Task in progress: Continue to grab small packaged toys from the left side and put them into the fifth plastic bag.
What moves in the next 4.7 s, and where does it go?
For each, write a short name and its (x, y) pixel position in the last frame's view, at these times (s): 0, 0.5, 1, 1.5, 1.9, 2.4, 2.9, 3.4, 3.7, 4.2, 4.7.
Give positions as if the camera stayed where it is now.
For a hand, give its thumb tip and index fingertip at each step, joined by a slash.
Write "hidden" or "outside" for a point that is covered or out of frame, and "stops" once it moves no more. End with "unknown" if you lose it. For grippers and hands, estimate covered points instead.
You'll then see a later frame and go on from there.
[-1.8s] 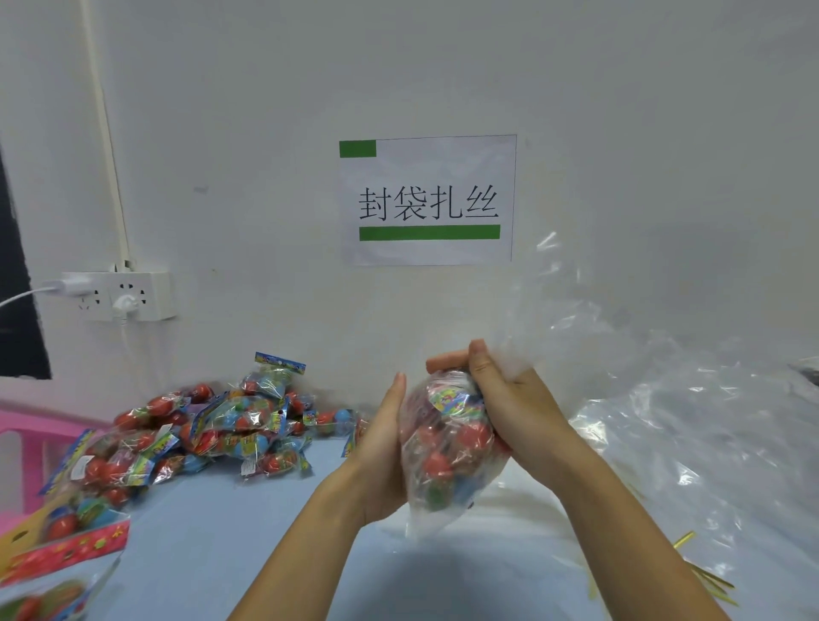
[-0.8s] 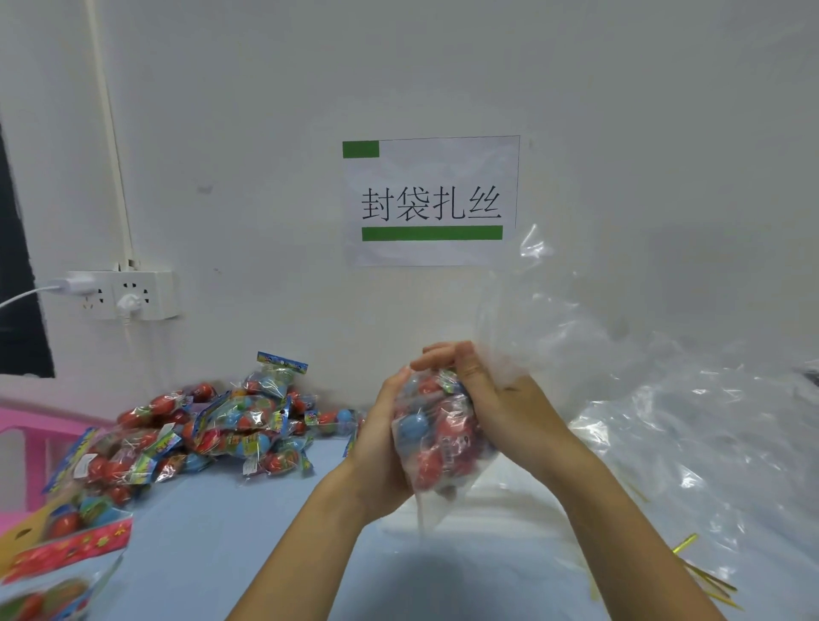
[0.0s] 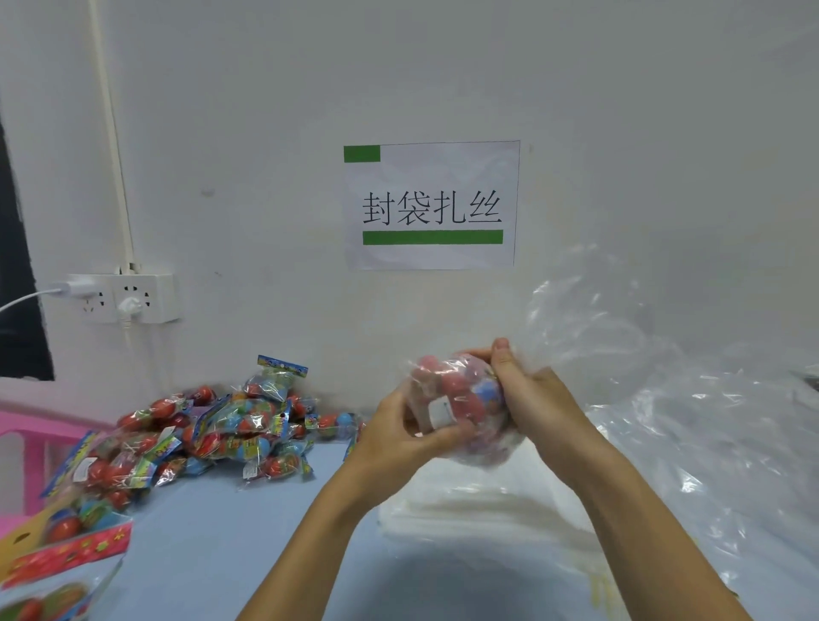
clear plastic bag of toys: (466, 406) (471, 434) (476, 417) (450, 428) (472, 442) (451, 480) (438, 468) (443, 474) (435, 460) (443, 479) (446, 481)
left hand: (473, 417)/(462, 383) (431, 370)/(462, 380) (492, 477)/(469, 371) (401, 371)/(469, 386) (447, 375)/(430, 350) (473, 380)/(468, 390) (440, 362)/(437, 376) (443, 388)/(462, 402) (416, 382)/(431, 396) (434, 386)/(448, 408) (435, 388)/(449, 405)
right hand: (496, 334)/(452, 360) (487, 333)/(443, 361) (513, 332)/(468, 348) (468, 340)/(424, 336) (475, 359)/(442, 367) (435, 406)/(415, 429) (423, 380)/(415, 419) (446, 401)/(429, 422) (537, 432)/(530, 440) (664, 552)/(650, 535) (649, 566)/(643, 557)

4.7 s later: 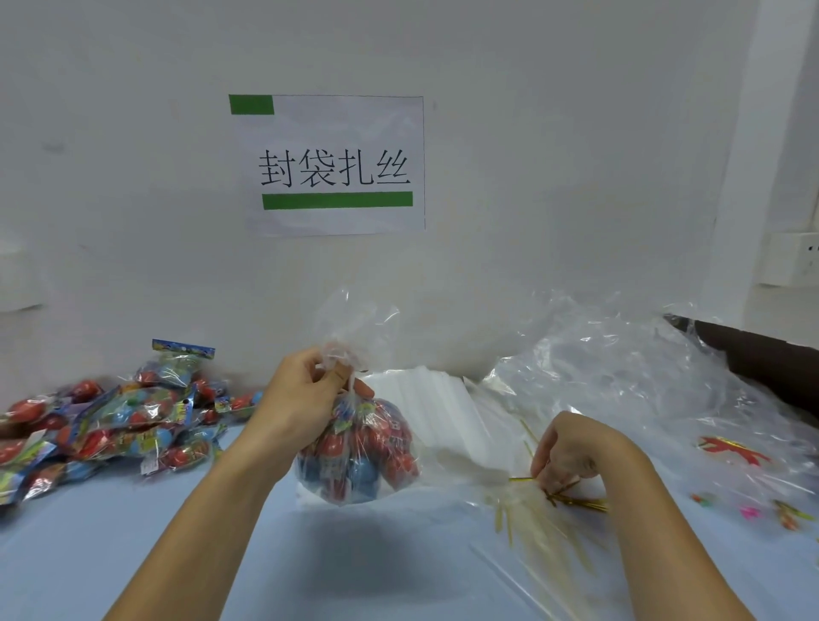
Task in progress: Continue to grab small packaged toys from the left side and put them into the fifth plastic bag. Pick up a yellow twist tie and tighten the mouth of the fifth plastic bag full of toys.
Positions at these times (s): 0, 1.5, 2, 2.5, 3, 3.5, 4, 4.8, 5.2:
gold twist tie: (543, 484) (523, 376) (380, 383) (363, 385) (360, 381) (361, 379) (357, 379) (374, 377) (364, 376)
left hand: (343, 354)/(359, 369) (347, 353)/(363, 369) (349, 347)/(362, 364) (350, 370)/(371, 379) (354, 356)/(375, 365) (356, 348)/(374, 358) (352, 351)/(376, 359) stops
right hand: (544, 489)/(538, 482) (513, 383)/(517, 390) (387, 384)/(384, 392) (374, 377)/(374, 393) (367, 376)/(360, 391) (363, 370)/(358, 386) (361, 373)/(361, 393) (388, 377)/(365, 381) (362, 381)/(364, 391)

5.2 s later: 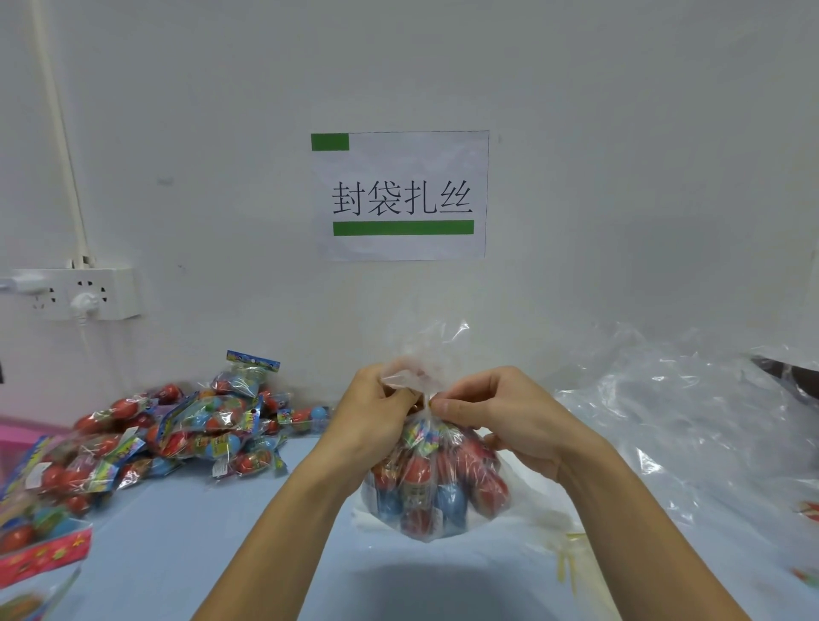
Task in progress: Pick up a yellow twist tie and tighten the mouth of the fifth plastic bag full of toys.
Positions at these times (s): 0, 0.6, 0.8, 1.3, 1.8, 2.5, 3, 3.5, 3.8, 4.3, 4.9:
clear plastic bag of toys: (433, 470) (430, 473) (428, 472) (441, 445) (446, 447) (439, 458) (447, 463) (443, 462) (444, 462) (438, 467) (415, 453)
gold twist tie: (430, 403) (425, 400) (424, 395) (442, 382) (444, 381) (436, 391) (439, 393) (443, 391) (447, 392) (432, 387) (417, 382)
left hand: (418, 380)/(444, 389) (433, 368)/(448, 388) (431, 371)/(450, 384) (404, 376)/(410, 354) (448, 388)/(451, 397) (428, 392)/(436, 391) (443, 399)/(444, 394) (445, 388)/(444, 391) (449, 395)/(446, 396) (437, 386)/(435, 394) (417, 390)/(425, 400)
right hand: (427, 409)/(430, 419) (420, 396)/(420, 410) (418, 398)/(414, 409) (452, 376)/(444, 392) (452, 376)/(444, 396) (440, 386)/(437, 396) (447, 391)/(442, 397) (445, 389)/(437, 399) (445, 391)/(439, 401) (435, 384)/(431, 399) (424, 381)/(420, 392)

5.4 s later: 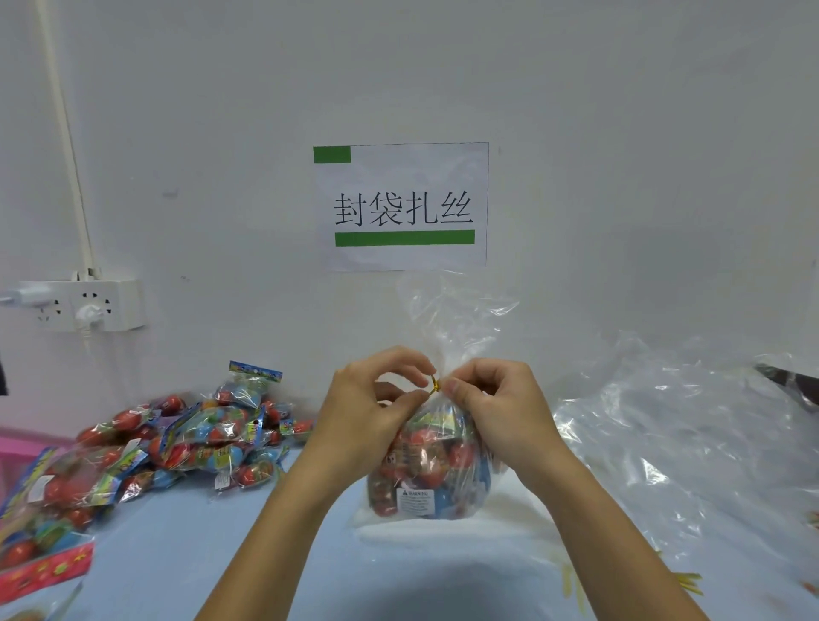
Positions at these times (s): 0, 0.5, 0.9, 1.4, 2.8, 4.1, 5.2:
clear plastic bag of toys: (429, 458) (419, 465) (422, 462) (420, 463) (447, 452) (446, 431) (455, 371)
gold twist tie: (435, 383) (428, 392) (430, 387) (428, 381) (448, 371) (450, 374) (453, 319)
left hand: (425, 392)/(437, 381) (421, 394)/(428, 388) (430, 384)/(431, 384) (426, 380)/(426, 393) (439, 372)/(448, 388) (447, 394)/(459, 385) (422, 348)/(414, 345)
right hand: (441, 379)/(437, 393) (431, 384)/(427, 401) (434, 377)/(428, 393) (430, 376)/(427, 391) (452, 365)/(451, 377) (455, 366)/(449, 382) (481, 351)/(483, 344)

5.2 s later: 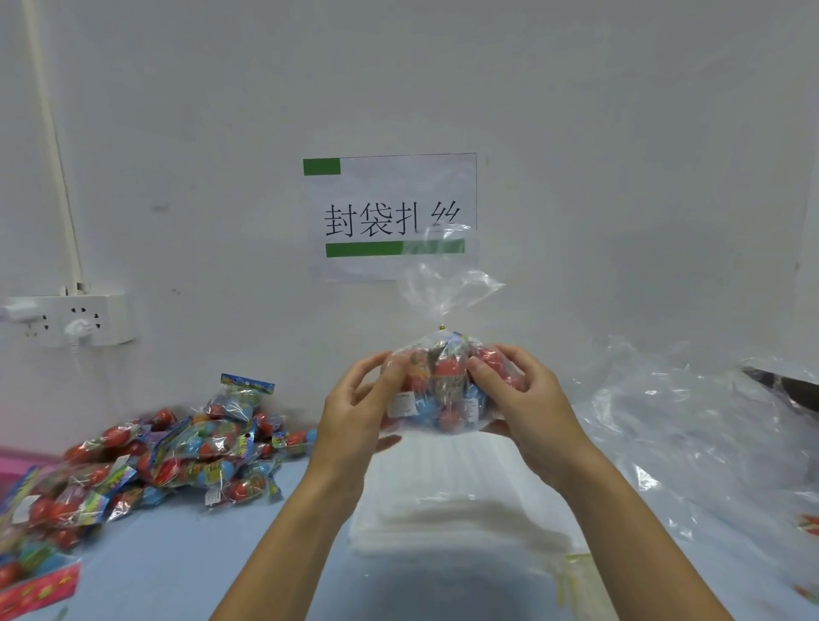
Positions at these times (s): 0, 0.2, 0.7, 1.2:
clear plastic bag of toys: (444, 382) (442, 382) (502, 410) (769, 349)
gold twist tie: (442, 329) (445, 326) (533, 357) outside
left hand: (410, 359)/(403, 355) (430, 382)/(393, 353) (456, 402)/(438, 365) (456, 416)/(451, 394)
right hand: (470, 360)/(472, 354) (465, 366)/(471, 365) (522, 417)/(502, 403) (758, 335)/(751, 347)

